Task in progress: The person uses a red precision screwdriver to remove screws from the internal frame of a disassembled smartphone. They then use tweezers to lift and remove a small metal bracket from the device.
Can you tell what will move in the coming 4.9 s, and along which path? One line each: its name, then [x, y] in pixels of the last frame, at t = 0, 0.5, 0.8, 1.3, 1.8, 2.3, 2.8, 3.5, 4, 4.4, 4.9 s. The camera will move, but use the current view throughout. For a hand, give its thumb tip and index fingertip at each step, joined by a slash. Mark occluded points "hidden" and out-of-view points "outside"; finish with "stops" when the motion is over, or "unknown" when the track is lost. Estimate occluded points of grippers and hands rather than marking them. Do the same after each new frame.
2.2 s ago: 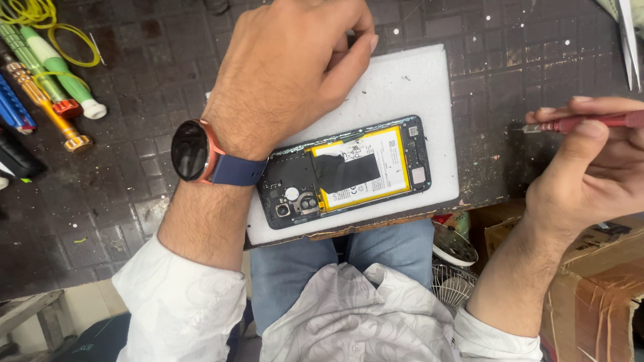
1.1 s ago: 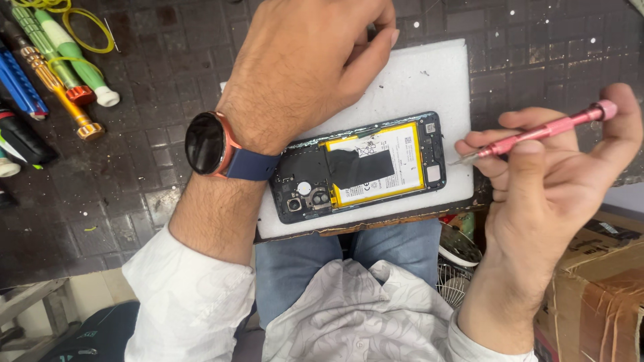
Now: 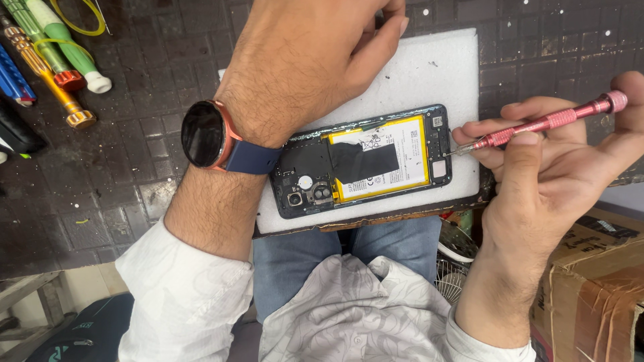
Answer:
red precision screwdriver: [543, 124] [548, 128] [550, 163] [524, 169] [539, 157] [537, 155] [539, 154] [532, 159] [541, 151] [528, 158] [528, 157]
right hand: [524, 137]/[615, 99] [525, 134]/[621, 115] [511, 156]/[627, 175] [553, 153]/outside [548, 146]/[633, 141] [536, 151]/[593, 140] [526, 150]/[573, 135] [519, 171]/[560, 160] [533, 166]/[569, 157] [511, 176]/[544, 167] [517, 170]/[547, 163]

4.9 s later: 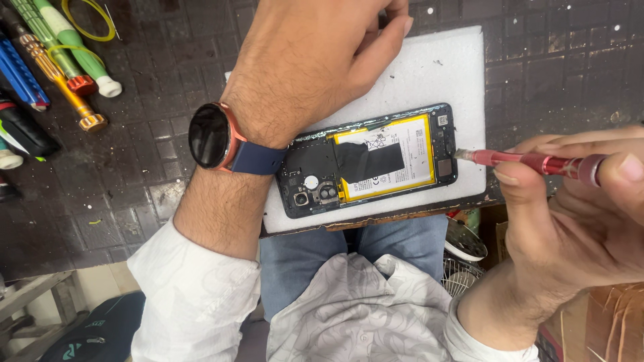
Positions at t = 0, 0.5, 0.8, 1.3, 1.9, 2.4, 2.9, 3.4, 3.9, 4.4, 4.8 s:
red precision screwdriver: [538, 163] [544, 171] [548, 166] [548, 164] [535, 177] [535, 166] [534, 160] [533, 165] [548, 174] [568, 99] [533, 74]
left hand: [393, 25]/[390, 17] [410, 17]/[395, 19] [405, 21]/[391, 22] [409, 17]/[391, 18] [398, 24]/[389, 21] [397, 25]/[388, 22] [397, 28]/[391, 25] [398, 27]/[392, 24] [394, 29]/[389, 26] [420, 26]/[415, 20] [444, 63]/[439, 54]
right hand: [526, 177]/[558, 170] [550, 182]/[578, 176] [528, 181]/[556, 176] [537, 183]/[558, 180] [516, 187]/[528, 162] [520, 175]/[543, 154] [510, 180]/[543, 169] [501, 194]/[541, 173] [526, 198]/[538, 187] [610, 102]/[581, 99] [551, 67]/[584, 42]

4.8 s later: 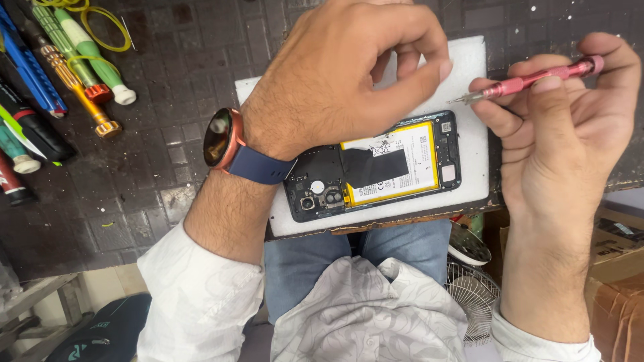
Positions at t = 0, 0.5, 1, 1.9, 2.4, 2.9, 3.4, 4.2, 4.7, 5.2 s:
red precision screwdriver: [531, 80] [531, 80] [565, 112] [553, 143] [547, 154] [536, 160] [543, 147] [538, 153] [548, 151] [547, 159]
left hand: [442, 70]/[437, 61] [438, 108]/[433, 93] [425, 98]/[419, 86] [412, 91]/[405, 85] [413, 95]/[406, 89] [409, 92]/[403, 85] [412, 94]/[405, 88] [410, 87]/[407, 83] [409, 88]/[402, 82] [400, 91]/[385, 83]
right hand: [549, 74]/[581, 50] [545, 73]/[587, 47] [577, 102]/[564, 106] [539, 140]/[597, 133] [527, 146]/[601, 136] [504, 144]/[591, 134] [513, 137]/[603, 128] [518, 139]/[606, 133] [518, 143]/[601, 140] [524, 156]/[635, 150]

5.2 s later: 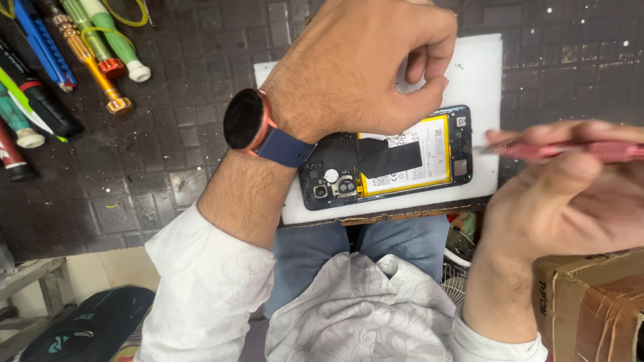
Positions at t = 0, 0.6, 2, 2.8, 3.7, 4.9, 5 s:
red precision screwdriver: [569, 151] [369, 191] [360, 201] [339, 214] [343, 221] [350, 210] [342, 215]
left hand: [432, 81]/[419, 72] [407, 65]/[403, 51] [407, 65]/[400, 58] [411, 65]/[409, 60] [418, 69]/[412, 62] [417, 71]/[411, 64] [413, 72]/[404, 66]
right hand: [548, 147]/outside [368, 184]/[425, 163] [348, 200]/[347, 188] [313, 219]/[344, 219] [327, 227]/[341, 229] [340, 220]/[367, 213] [325, 227]/[362, 222]

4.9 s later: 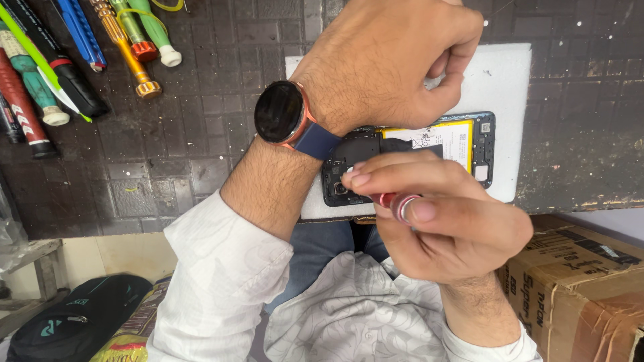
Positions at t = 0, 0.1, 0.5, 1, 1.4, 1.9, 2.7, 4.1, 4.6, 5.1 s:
red precision screwdriver: [387, 199] [382, 203] [387, 204] [387, 193] [381, 191] [392, 195] [436, 153] [576, 154] [574, 158] [572, 154]
right hand: [373, 210]/[409, 201] [360, 215]/[406, 208] [354, 216]/[415, 210] [362, 197]/[400, 189] [369, 209]/[405, 185] [363, 196]/[417, 183] [410, 141]/[507, 117] [558, 154]/[590, 147] [561, 159]/[589, 150] [559, 162]/[592, 149]

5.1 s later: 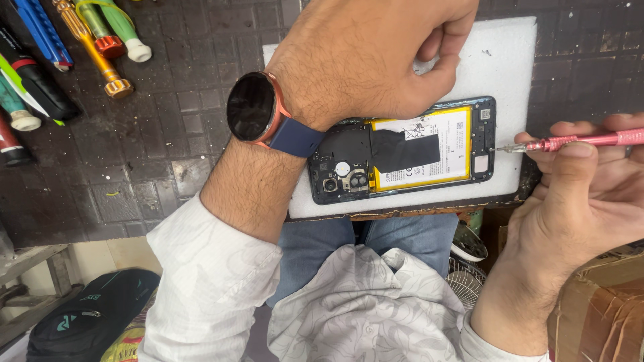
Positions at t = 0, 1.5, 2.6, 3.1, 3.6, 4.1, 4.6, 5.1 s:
red precision screwdriver: [584, 141] [582, 159] [572, 183] [591, 185] [601, 186] [594, 185] [590, 185] [595, 174]
left hand: [440, 60]/[439, 49] [443, 62]/[444, 54] [438, 64]/[438, 53] [442, 65]/[440, 57] [442, 70]/[440, 60] [441, 71]/[442, 63] [438, 69]/[446, 61] [440, 70]/[449, 61]
right hand: [570, 151]/[607, 135] [573, 154]/[600, 150] [543, 192]/[589, 181] [574, 193]/[580, 155] [571, 183]/[568, 145] [573, 179]/[579, 179] [554, 191]/[576, 198] [542, 182]/[592, 186]

